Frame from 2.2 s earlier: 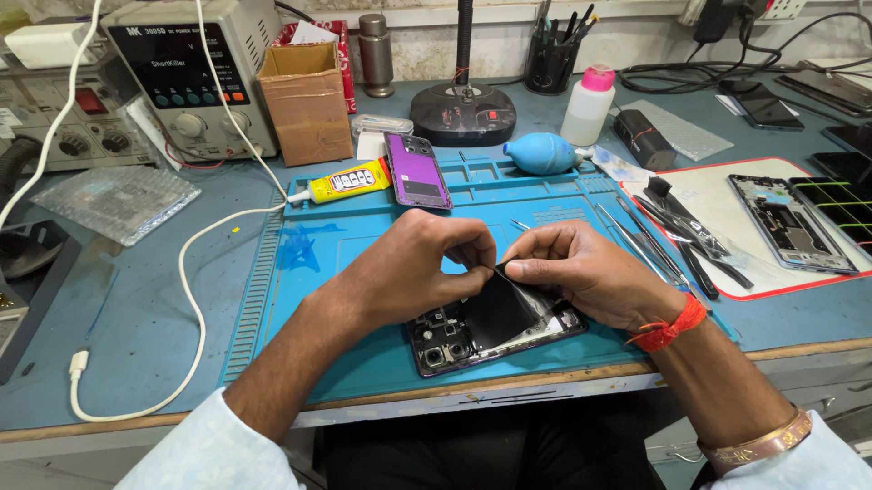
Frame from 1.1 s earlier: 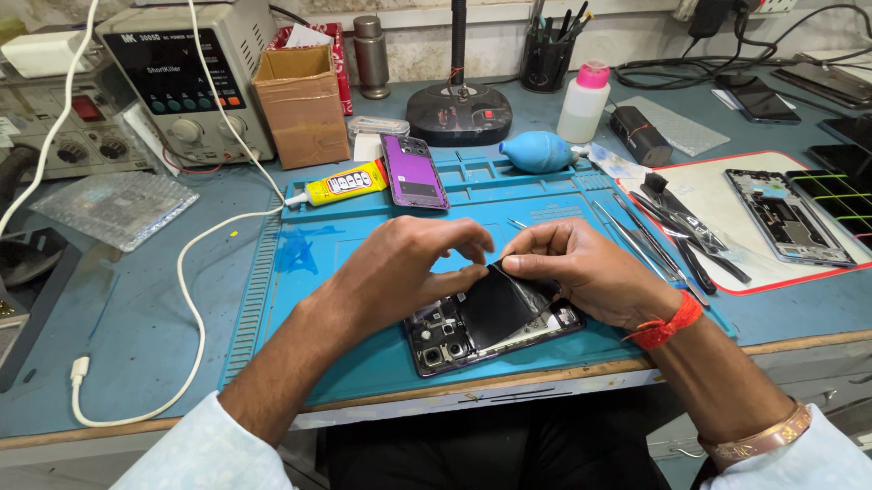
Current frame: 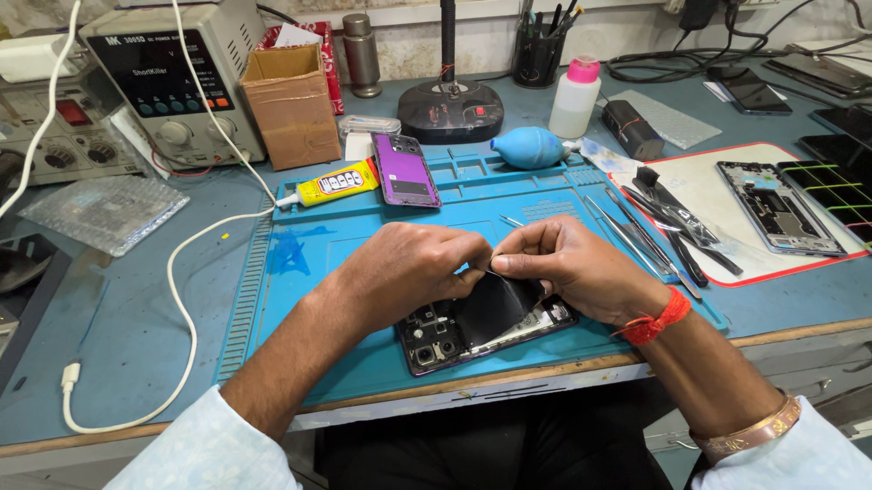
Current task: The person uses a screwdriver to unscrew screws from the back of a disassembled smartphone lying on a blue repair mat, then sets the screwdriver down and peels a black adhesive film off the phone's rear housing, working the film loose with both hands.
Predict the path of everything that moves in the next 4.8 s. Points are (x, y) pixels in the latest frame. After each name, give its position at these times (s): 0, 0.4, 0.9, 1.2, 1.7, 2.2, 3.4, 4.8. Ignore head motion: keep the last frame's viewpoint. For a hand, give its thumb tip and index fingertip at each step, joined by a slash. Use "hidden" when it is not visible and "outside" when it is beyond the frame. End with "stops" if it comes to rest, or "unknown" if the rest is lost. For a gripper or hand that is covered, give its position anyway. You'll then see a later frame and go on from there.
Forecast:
left hand: (477, 276)/(472, 266) (472, 284)/(469, 270) (479, 271)/(487, 252) (480, 274)/(483, 259) (480, 276)/(476, 263) (473, 286)/(469, 272) (477, 276)/(469, 267) (463, 277)/(461, 266)
right hand: (499, 263)/(493, 269) (501, 262)/(495, 268) (511, 259)/(500, 263) (510, 260)/(501, 265) (507, 260)/(498, 264) (507, 258)/(498, 263) (507, 261)/(496, 265) (483, 254)/(476, 274)

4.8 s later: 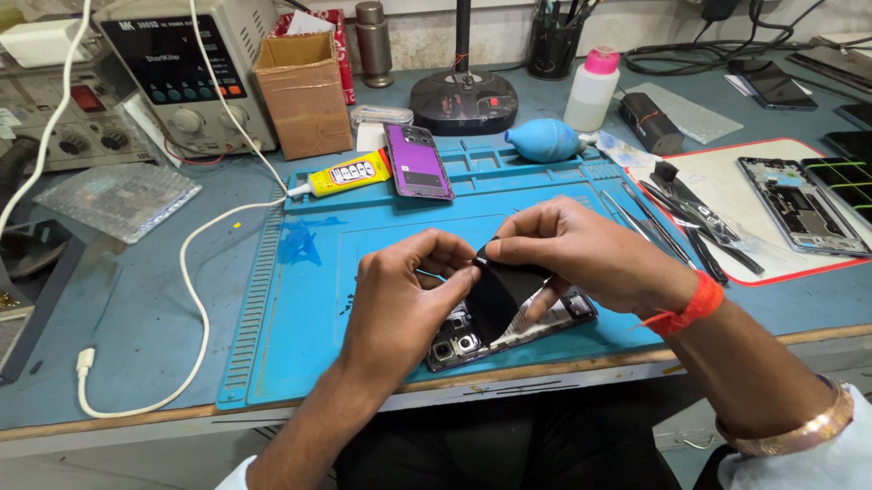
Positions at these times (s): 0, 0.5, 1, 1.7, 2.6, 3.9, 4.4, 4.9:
left hand: (474, 270)/(472, 259) (471, 271)/(464, 262) (480, 271)/(475, 262) (480, 272)/(471, 264) (494, 280)/(493, 241) (494, 263)/(482, 257) (487, 261)/(480, 260) (485, 266)/(477, 254)
right hand: (495, 248)/(487, 268) (493, 253)/(492, 273) (489, 254)/(496, 272) (491, 253)/(497, 270) (524, 261)/(507, 249) (506, 244)/(507, 257) stops

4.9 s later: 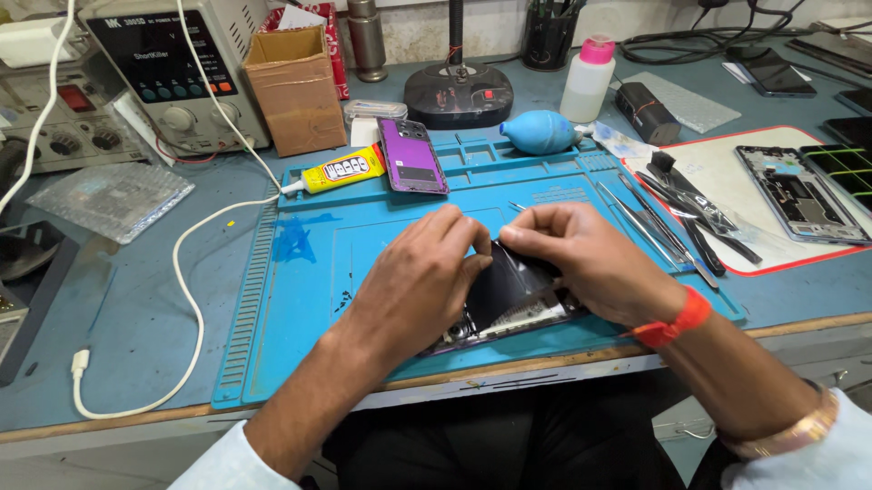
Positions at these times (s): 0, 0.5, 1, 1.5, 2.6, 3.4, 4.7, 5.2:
disassembled smartphone: (500, 317) (495, 313) (493, 302) (486, 285) (482, 295) (483, 298) (474, 289) (476, 289)
black adhesive film: (505, 286) (503, 295) (494, 263) (479, 244) (481, 248) (493, 233) (453, 275) (453, 273)
left hand: (482, 260)/(474, 248) (497, 277)/(490, 244) (468, 285)/(470, 218) (465, 275)/(429, 196) (505, 249)/(481, 204) (516, 236)/(481, 192) (465, 302)/(449, 243) (467, 303)/(449, 239)
right hand: (506, 236)/(503, 251) (520, 270)/(510, 252) (490, 225)/(482, 206) (478, 279)/(516, 164) (548, 257)/(532, 252) (543, 244)/(530, 253) (490, 315)/(484, 299) (486, 317)/(482, 298)

